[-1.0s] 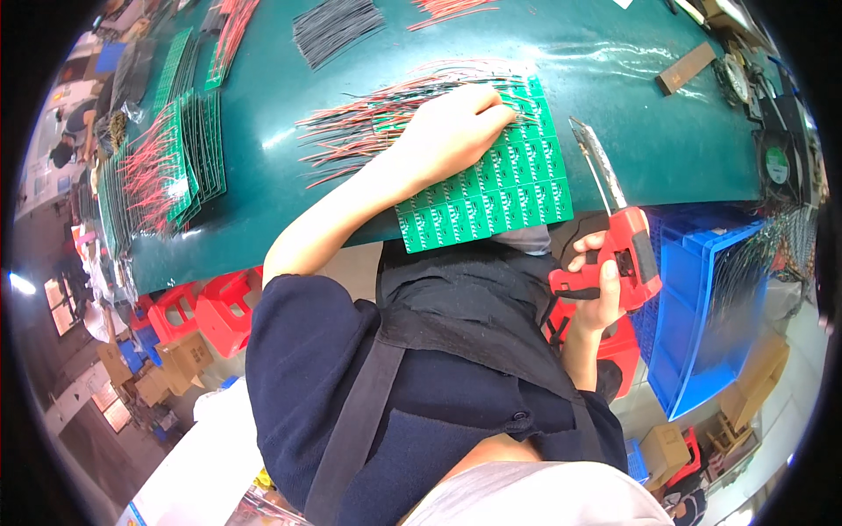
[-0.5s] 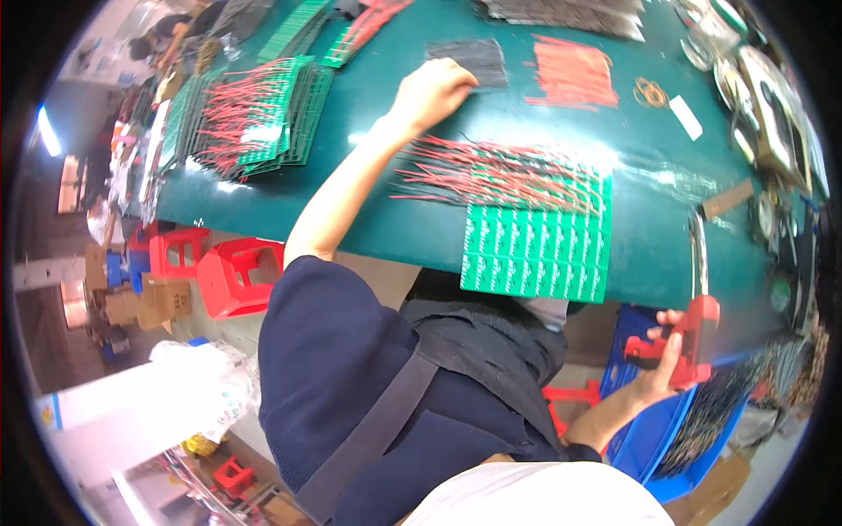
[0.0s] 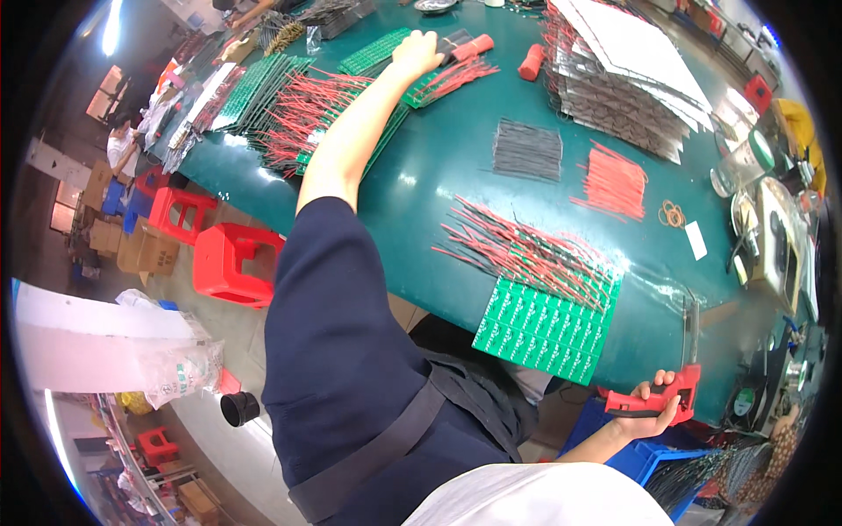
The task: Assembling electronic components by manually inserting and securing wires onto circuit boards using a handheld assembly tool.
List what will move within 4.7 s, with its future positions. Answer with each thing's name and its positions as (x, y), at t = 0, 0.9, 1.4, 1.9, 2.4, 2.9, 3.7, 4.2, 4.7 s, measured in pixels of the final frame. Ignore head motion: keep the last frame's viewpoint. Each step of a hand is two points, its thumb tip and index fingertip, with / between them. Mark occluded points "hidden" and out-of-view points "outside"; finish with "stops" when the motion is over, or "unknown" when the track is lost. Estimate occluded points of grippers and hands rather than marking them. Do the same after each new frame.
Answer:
red soldering gun: (679, 388) (679, 381) (678, 377) (679, 374) (678, 375) (699, 404) (696, 400) (699, 389) (697, 382)
stack of bare green circuit boards: (376, 53) (382, 55) (380, 54) (379, 49) outside (720, 245) (704, 210) (710, 251) (710, 251)
left hand: (443, 57)/(433, 36) (391, 77)/(400, 38) (389, 64)/(392, 30) (383, 56)/(397, 20) outside (686, 229)/(719, 266) (694, 232)/(729, 235) (569, 336)/(598, 338) (534, 373)/(571, 367)
right hand: (679, 397)/(681, 369) (677, 394)/(680, 365) (677, 391)/(675, 367) (677, 388)/(675, 362) (676, 392)/(681, 362) (689, 422)/(714, 391) (687, 416)/(710, 386) (690, 407)/(706, 379) (690, 399)/(696, 376)

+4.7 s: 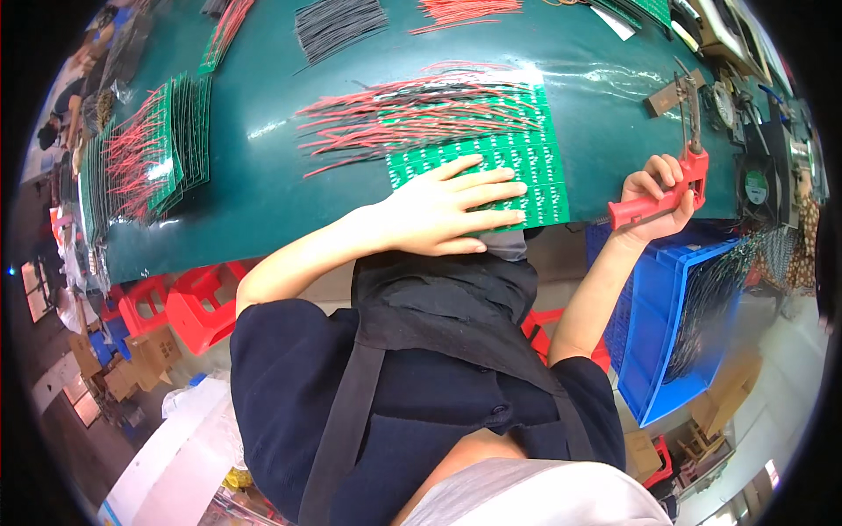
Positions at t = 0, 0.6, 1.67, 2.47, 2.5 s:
red soldering gun: (691, 174) (682, 199) (710, 325) (579, 257) (575, 258)
small bunch of red wires: hidden hidden (505, 9) (265, 124) (265, 124)
left hand: (482, 242)/(520, 214) (488, 241)/(532, 213) outside (299, 145)/(298, 145) (299, 152)/(298, 152)
right hand: (692, 198)/(686, 166) (682, 227)/(679, 178) (686, 330)/(705, 287) (556, 281)/(564, 229) (547, 280)/(556, 227)

